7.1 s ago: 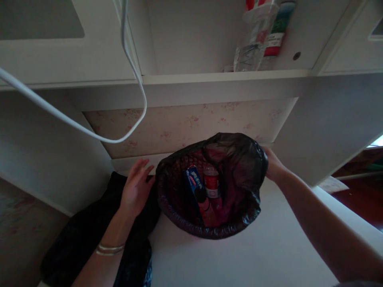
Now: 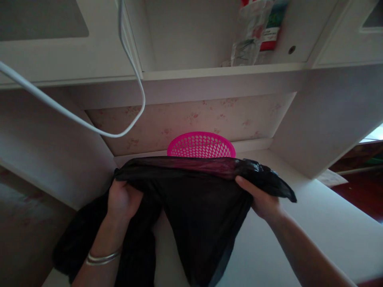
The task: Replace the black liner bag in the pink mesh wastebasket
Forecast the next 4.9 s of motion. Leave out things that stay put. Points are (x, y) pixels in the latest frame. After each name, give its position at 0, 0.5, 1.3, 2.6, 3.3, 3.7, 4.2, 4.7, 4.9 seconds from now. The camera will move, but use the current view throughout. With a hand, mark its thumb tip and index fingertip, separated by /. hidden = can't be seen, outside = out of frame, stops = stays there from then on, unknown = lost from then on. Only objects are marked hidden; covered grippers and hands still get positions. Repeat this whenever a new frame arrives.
black trash bag with rubbish: (202, 207) (202, 205) (199, 210) (209, 241) (210, 245) (210, 244) (210, 245) (209, 242) (208, 242)
left hand: (134, 166)/(137, 165) (113, 163)/(116, 159) (112, 161)/(122, 165) (184, 206)/(192, 208) (198, 207)/(194, 200) (208, 223)/(210, 215) (206, 216)/(208, 214) (203, 207)/(204, 210) (205, 210)/(210, 221)
right hand: (235, 177)/(234, 171) (284, 148)/(280, 153) (264, 159)/(266, 159) (211, 214)/(213, 226) (221, 237)/(222, 235) (208, 221)/(207, 220) (211, 214)/(208, 210) (211, 208)/(209, 222) (213, 206)/(211, 222)

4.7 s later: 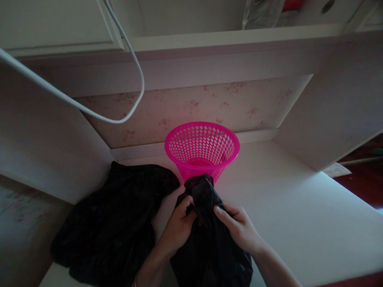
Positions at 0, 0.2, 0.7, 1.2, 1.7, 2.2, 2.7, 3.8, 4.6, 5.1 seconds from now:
black trash bag with rubbish: (209, 243) (209, 243) (209, 250) (218, 252) (219, 254) (217, 252) (211, 254) (221, 249) (227, 235) (232, 260)
left hand: (203, 205)/(204, 206) (205, 208)/(211, 219) (213, 235)/(214, 213) (222, 252)/(228, 251) (212, 239)/(219, 237) (203, 213)/(200, 207) (204, 221)/(209, 218) (207, 230)/(209, 231) (212, 269)/(223, 257) (224, 224)/(228, 223)
right hand: (212, 208)/(210, 220) (215, 206)/(212, 221) (204, 222)/(200, 203) (214, 217)/(203, 185) (218, 205)/(215, 200) (231, 219)/(221, 225) (214, 223)/(203, 203) (222, 214)/(214, 192) (245, 178)/(242, 180) (224, 212)/(218, 196)

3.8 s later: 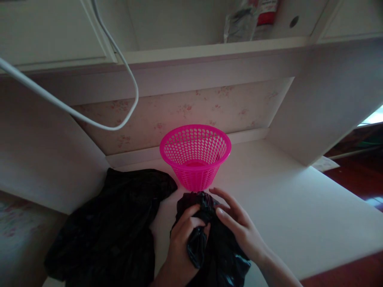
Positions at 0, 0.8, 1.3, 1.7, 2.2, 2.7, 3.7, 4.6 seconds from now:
black trash bag with rubbish: (215, 243) (221, 232) (219, 250) (218, 247) (278, 214) (282, 204) (289, 188) (289, 188)
empty black liner bag: (108, 228) (108, 228) (108, 228) (108, 228) (108, 228) (108, 228) (120, 229) (113, 245)
left hand: (204, 228)/(205, 229) (210, 266)/(220, 254) (218, 220)/(222, 219) (235, 205)/(243, 207) (228, 229)/(224, 203) (205, 244)/(207, 242) (167, 245)/(167, 224) (117, 206)/(115, 214)
right hand: (217, 211)/(209, 191) (237, 176)/(236, 179) (217, 208)/(210, 193) (214, 226)/(213, 203) (277, 197)/(271, 193) unknown

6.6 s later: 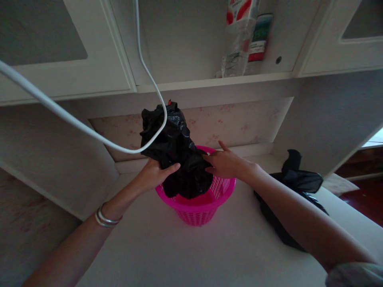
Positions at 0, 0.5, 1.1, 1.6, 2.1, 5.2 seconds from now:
empty black liner bag: (178, 155) (196, 170) (186, 167) (193, 173) (197, 191) (186, 203)
left hand: (179, 163)/(177, 151) (175, 177)/(176, 174) (118, 144)/(141, 157) (127, 154)/(139, 167) unknown
right hand: (205, 171)/(198, 162) (213, 142)/(213, 144) (226, 165)/(219, 162) (246, 175)/(229, 164) (237, 210)/(230, 167) outside/(192, 238)

